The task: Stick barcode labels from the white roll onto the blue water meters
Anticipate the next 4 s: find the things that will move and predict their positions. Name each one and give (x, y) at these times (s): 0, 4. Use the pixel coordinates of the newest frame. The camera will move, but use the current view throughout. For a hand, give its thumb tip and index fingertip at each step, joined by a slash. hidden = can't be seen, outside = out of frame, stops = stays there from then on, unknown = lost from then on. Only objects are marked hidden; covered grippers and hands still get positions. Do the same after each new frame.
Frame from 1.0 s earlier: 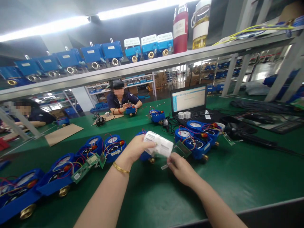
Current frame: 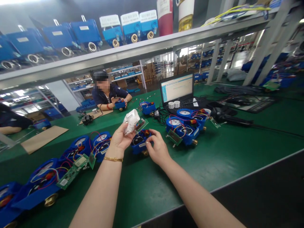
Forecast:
white barcode label roll: (132, 122) (132, 165)
blue water meter: (141, 142) (123, 132)
blue water meter: (148, 108) (149, 129)
green circuit board with display: (141, 125) (128, 140)
left hand: (129, 123)/(129, 118) (129, 167)/(137, 164)
right hand: (148, 143)/(146, 144) (144, 125)/(145, 117)

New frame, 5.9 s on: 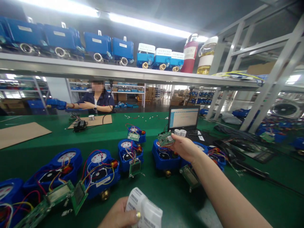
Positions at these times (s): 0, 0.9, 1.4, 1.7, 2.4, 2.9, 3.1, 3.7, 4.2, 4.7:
white barcode label roll: hidden hidden (137, 200) (136, 196) (137, 193) (139, 196) (141, 198) (140, 197) (142, 197) (140, 198)
green circuit board with display: (166, 139) (177, 139) (161, 158) (161, 161) stops
right hand: (169, 135)/(164, 136) (184, 138)/(175, 132) (165, 165)/(164, 151) (163, 189)/(161, 200) (151, 196)/(151, 204) (152, 194)/(147, 187) (152, 195)/(149, 195) (154, 193)/(150, 193) (158, 191)/(155, 193) (154, 197)/(152, 202)

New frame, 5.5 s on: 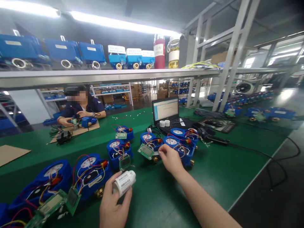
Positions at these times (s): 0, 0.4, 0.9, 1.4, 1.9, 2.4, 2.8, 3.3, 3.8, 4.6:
white barcode label roll: (124, 182) (125, 181) (125, 180) (125, 181) (125, 181) (146, 158) (136, 154) (137, 157) (136, 157) (135, 157)
green circuit board with display: (146, 151) (146, 151) (146, 151) (146, 151) (146, 151) (150, 150) (142, 147) (143, 149) (142, 149) (140, 149)
left hand: (129, 188)/(129, 178) (129, 187)/(128, 177) (129, 187)/(128, 178) (129, 187)/(128, 178) (130, 188)/(128, 178) (148, 156)/(147, 151) (136, 155)/(134, 147) (138, 157)/(136, 149) (137, 157)/(134, 148) (136, 157)/(131, 148)

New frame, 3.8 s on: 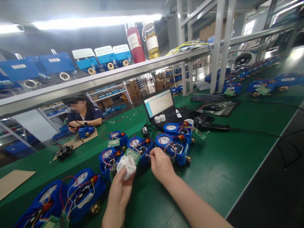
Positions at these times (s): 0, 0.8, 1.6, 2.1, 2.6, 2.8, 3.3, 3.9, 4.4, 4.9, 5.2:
white barcode label roll: (126, 167) (125, 167) (124, 167) (124, 167) (124, 166) (125, 166) (125, 167) (125, 167) (125, 168) (136, 165) (135, 168)
small barcode label: (147, 155) (149, 156) (149, 154) (148, 153) (148, 152) (148, 152) (148, 152) (148, 153) (150, 165) (155, 171) (160, 177)
green circuit board with display: (133, 156) (131, 156) (131, 157) (131, 156) (131, 156) (131, 156) (131, 156) (131, 157) (132, 157) (142, 156) (142, 156)
left hand: (127, 167)/(123, 158) (126, 167)/(121, 158) (125, 168)/(121, 159) (125, 168)/(122, 159) (126, 167)/(122, 158) (126, 167)/(122, 158) (125, 167)/(122, 158) (126, 167)/(122, 159) (127, 167)/(122, 160) (141, 166)/(139, 160) (141, 168)/(137, 162)
right hand: (154, 156)/(151, 157) (155, 156)/(153, 158) (156, 153)/(152, 153) (155, 152)/(151, 151) (155, 152)/(150, 150) (154, 152)/(149, 149) (154, 151)/(149, 149) (154, 153)/(149, 150) (158, 166)/(152, 165) (163, 172)/(159, 176) (168, 175)/(166, 179)

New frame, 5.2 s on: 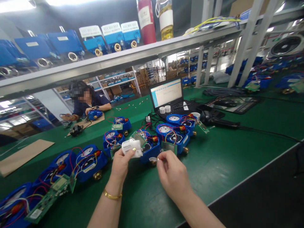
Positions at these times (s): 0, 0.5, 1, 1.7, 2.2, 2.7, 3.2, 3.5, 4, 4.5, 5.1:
small barcode label: (153, 159) (150, 157) (149, 153) stops
right hand: (161, 158)/(158, 161) (156, 156)/(157, 159) (155, 153)/(155, 154) (155, 151)/(155, 153) (155, 151)/(155, 152) (155, 151)/(155, 145) (162, 152)/(156, 146) (156, 147)/(151, 144) (152, 153)/(148, 155) (149, 155)/(148, 158) (153, 153)/(147, 152)

